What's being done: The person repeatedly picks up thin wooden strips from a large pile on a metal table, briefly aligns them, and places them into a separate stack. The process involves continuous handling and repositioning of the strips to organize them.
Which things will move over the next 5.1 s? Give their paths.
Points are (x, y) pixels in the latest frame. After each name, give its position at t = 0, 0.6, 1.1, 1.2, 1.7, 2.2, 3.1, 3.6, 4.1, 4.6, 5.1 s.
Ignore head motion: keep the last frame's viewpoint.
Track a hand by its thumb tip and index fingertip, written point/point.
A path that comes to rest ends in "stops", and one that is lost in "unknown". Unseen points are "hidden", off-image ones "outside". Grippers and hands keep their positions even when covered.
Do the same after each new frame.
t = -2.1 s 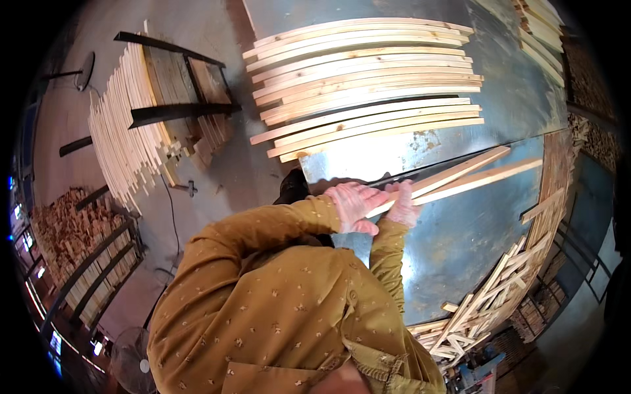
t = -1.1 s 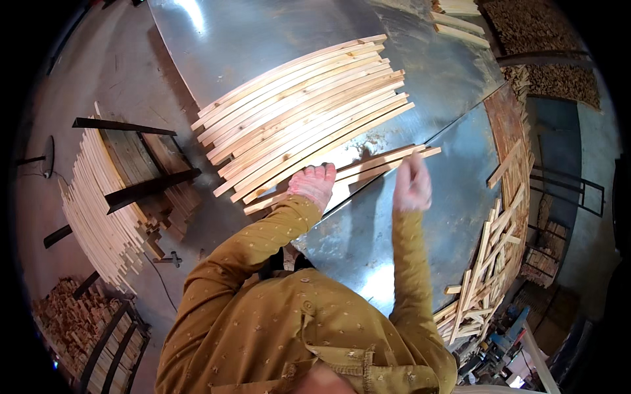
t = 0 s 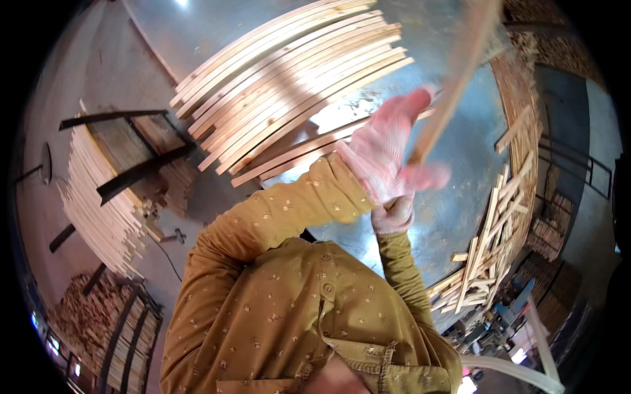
pair of thin wooden strips: (315, 148) (345, 134) (345, 115) (347, 108) hidden hidden hidden hidden hidden hidden hidden
thin wooden strip: (449, 94) (355, 135) (352, 119) (352, 114) hidden hidden hidden hidden hidden hidden hidden
batch of aligned wooden strips: (286, 84) (286, 84) (286, 84) (286, 84) (305, 39) (314, 63) stops
thin wooden strip: hidden hidden hidden hidden hidden hidden (449, 230) (456, 232) (394, 139) (402, 166) (402, 166)
thin wooden strip: hidden hidden hidden hidden hidden hidden hidden hidden hidden (457, 254) (440, 225)
pair of thin wooden strips: hidden hidden hidden hidden hidden hidden hidden hidden (443, 230) (453, 238) (441, 228)
left hand: (423, 189)/(426, 119) (322, 185)/(312, 136) (305, 159)/(300, 117) (309, 157)/(298, 114) (233, 86)/(213, 41) (336, 136)/(336, 96) (432, 249)/(439, 235) (442, 250)/(433, 243) (356, 186)/(341, 171) (430, 272)/(427, 267) (422, 242)/(410, 239)
right hand: (374, 190)/(405, 170) (323, 144)/(364, 146) (332, 127)/(357, 125) (344, 137)/(354, 133) (280, 101)/(306, 97) (437, 257)/(442, 255) (444, 287)/(451, 277) (475, 239)/(487, 240) (421, 263)/(436, 262) (425, 281)/(420, 272) (415, 251)/(432, 245)

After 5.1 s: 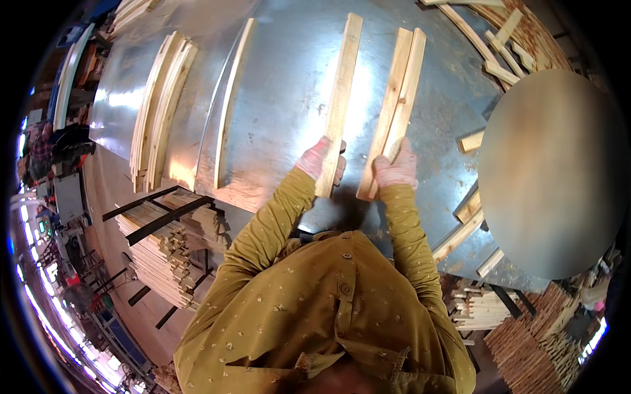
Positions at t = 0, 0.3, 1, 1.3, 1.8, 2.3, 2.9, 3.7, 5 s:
thin wooden strip: (339, 103) (324, 99) (307, 93) (295, 113) stops
pair of thin wooden strips: (396, 110) (395, 108) (315, 97) (306, 115) stops
thin wooden strip: hidden hidden hidden hidden (472, 162) (344, 96) (330, 113) (314, 116) (314, 116)
small bunch of wooden strips: hidden hidden hidden hidden (523, 117) (512, 55) (448, 114) (407, 107) (318, 120)
left hand: (325, 138)/(343, 149) (312, 150)/(291, 146) (300, 173)/(280, 144) (327, 174)/(306, 149) (484, 155)/(476, 143) (353, 116)/(335, 103) (359, 135)/(314, 115) (309, 152)/(267, 145) (273, 142)/(242, 126)
right hand: (376, 160)/(405, 139) (377, 155)/(404, 133) (465, 128)/(481, 115) (534, 151)/(555, 157) (507, 139)/(503, 128) (524, 117)/(537, 99) (480, 192)/(494, 148) (398, 143)/(411, 143) (514, 99)/(527, 67)

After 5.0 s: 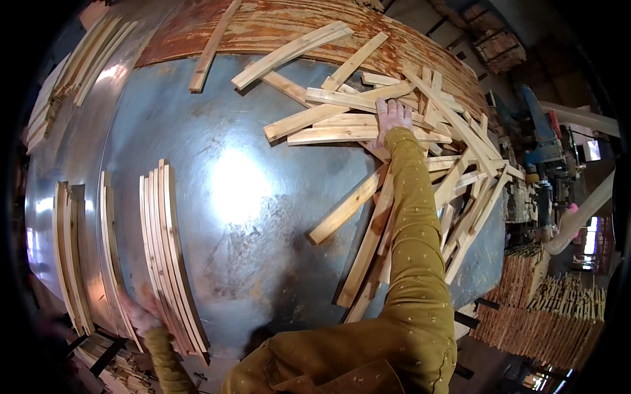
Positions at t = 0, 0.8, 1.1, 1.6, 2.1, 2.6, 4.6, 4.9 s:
thin wooden strip: hidden (205, 198) (145, 204) (131, 232) (122, 261) stops
thin wooden strip: hidden hidden hidden hidden (279, 241) (201, 247) (191, 260) (191, 260)
pair of thin wooden strips: hidden (443, 119) (489, 168) (458, 154) (295, 194) (317, 221) hidden hidden
small bunch of wooden strips: hidden hidden hidden hidden hidden hidden (221, 144) (305, 140)
left hand: (148, 291)/(120, 284) (276, 251)/(245, 217) (171, 271)/(161, 263) (143, 296)/(120, 287) (288, 275)/(292, 267) (217, 288)/(197, 279) (285, 288)/(234, 272) (292, 274)/(254, 223)
right hand: (375, 145)/(383, 100) (426, 147)/(439, 143) (464, 202)/(473, 195) (428, 230)/(423, 215) (294, 246)/(303, 238) (330, 250)/(311, 240) (312, 169)/(296, 147) (327, 88)/(259, 90)

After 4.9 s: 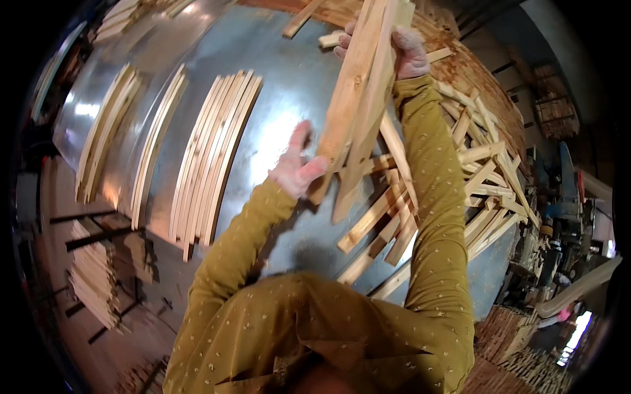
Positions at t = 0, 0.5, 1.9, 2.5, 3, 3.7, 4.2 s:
small bunch of wooden strips: (363, 94) (331, 183) (231, 173) stops
thin wooden strip: hidden hidden (332, 145) (300, 166) (298, 167) (298, 154) (297, 148)
thin wooden strip: hidden hidden (371, 100) (345, 151) (308, 167) (306, 157) (310, 155)
left hand: (323, 167)/(304, 130) (282, 218)/(273, 211) (334, 196)/(338, 193) (296, 181)/(299, 187) (296, 211)/(303, 201) (288, 218)/(298, 203) (297, 226)/(300, 215)
right hand: (393, 35)/(353, 29) (315, 196)/(313, 190) (374, 132)/(397, 123) (349, 202)/(330, 193) (331, 172)/(341, 154) (290, 211)/(276, 200) (358, 51)/(387, 51)

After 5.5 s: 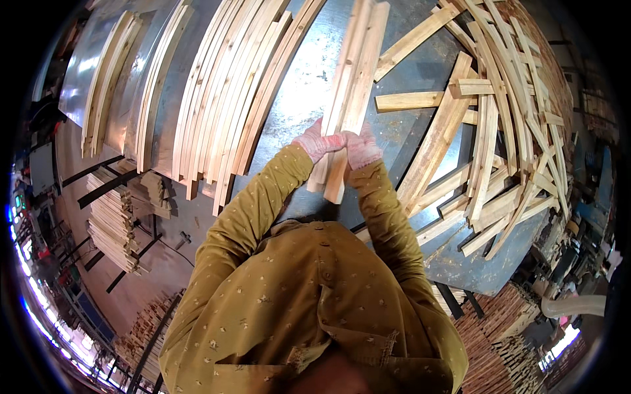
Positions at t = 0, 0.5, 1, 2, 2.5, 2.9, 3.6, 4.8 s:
small bunch of wooden strips: (350, 94) (309, 73) (297, 69) hidden hidden hidden hidden hidden
thin wooden strip: (414, 39) (437, 21) (373, 75) (297, 88) hidden hidden hidden hidden
thin wooden strip: hidden hidden hidden hidden (306, 83) (178, 73) (447, 268) hidden
batch of aligned wooden strips: (217, 94) (217, 94) (217, 94) (244, 80) (227, 74) (236, 83) (250, 83) (250, 83)
left hand: (339, 134)/(331, 117) (306, 154)/(281, 124) (276, 146)/(256, 116) (220, 57)/(213, 33) (286, 122)/(284, 84) (169, 81)/(193, 69) (285, 137)/(283, 128) (219, 107)/(199, 90)
right hand: (352, 128)/(355, 107) (359, 64)/(389, 47) (347, 131)/(347, 116) (293, 63)/(334, 51) (336, 62)/(350, 53) (286, 46)/(328, 43) (382, 267)/(403, 264) (429, 297)/(438, 293)

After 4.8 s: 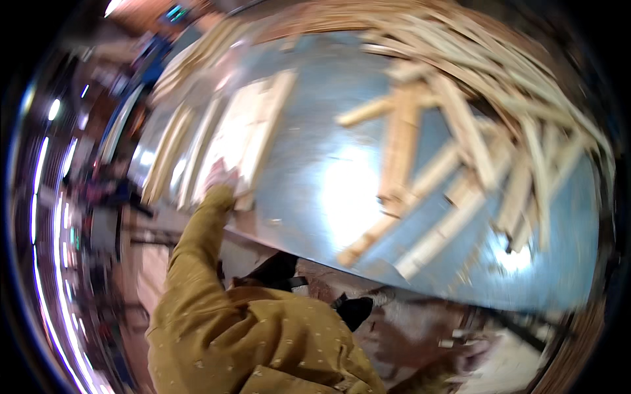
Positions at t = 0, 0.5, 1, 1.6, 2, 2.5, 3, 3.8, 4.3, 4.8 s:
batch of aligned wooden strips: (242, 138) (248, 148) (253, 143) (256, 145) (256, 145) (256, 145) (256, 145) (208, 44) (262, 143) (263, 158)
thin wooden strip: hidden hidden hidden (236, 147) (197, 111) (208, 143) (204, 137) hidden hidden hidden
left hand: (229, 168)/(216, 157) (227, 149)/(223, 157) (239, 135)/(235, 137) (250, 103)/(247, 94) (195, 84)/(195, 73) (201, 165)/(191, 157) (204, 162)/(189, 152) (163, 48)/(183, 41) (236, 153)/(234, 148) (226, 127)/(221, 117)
right hand: (487, 320)/(499, 309) (287, 112)/(303, 106) (290, 114)/(303, 104) (279, 125)/(289, 110) (199, 143)/(207, 129) (310, 108)/(323, 96) (302, 116)/(314, 110) (247, 3)/outside (269, 150)/(302, 132) (262, 168)/(296, 149)

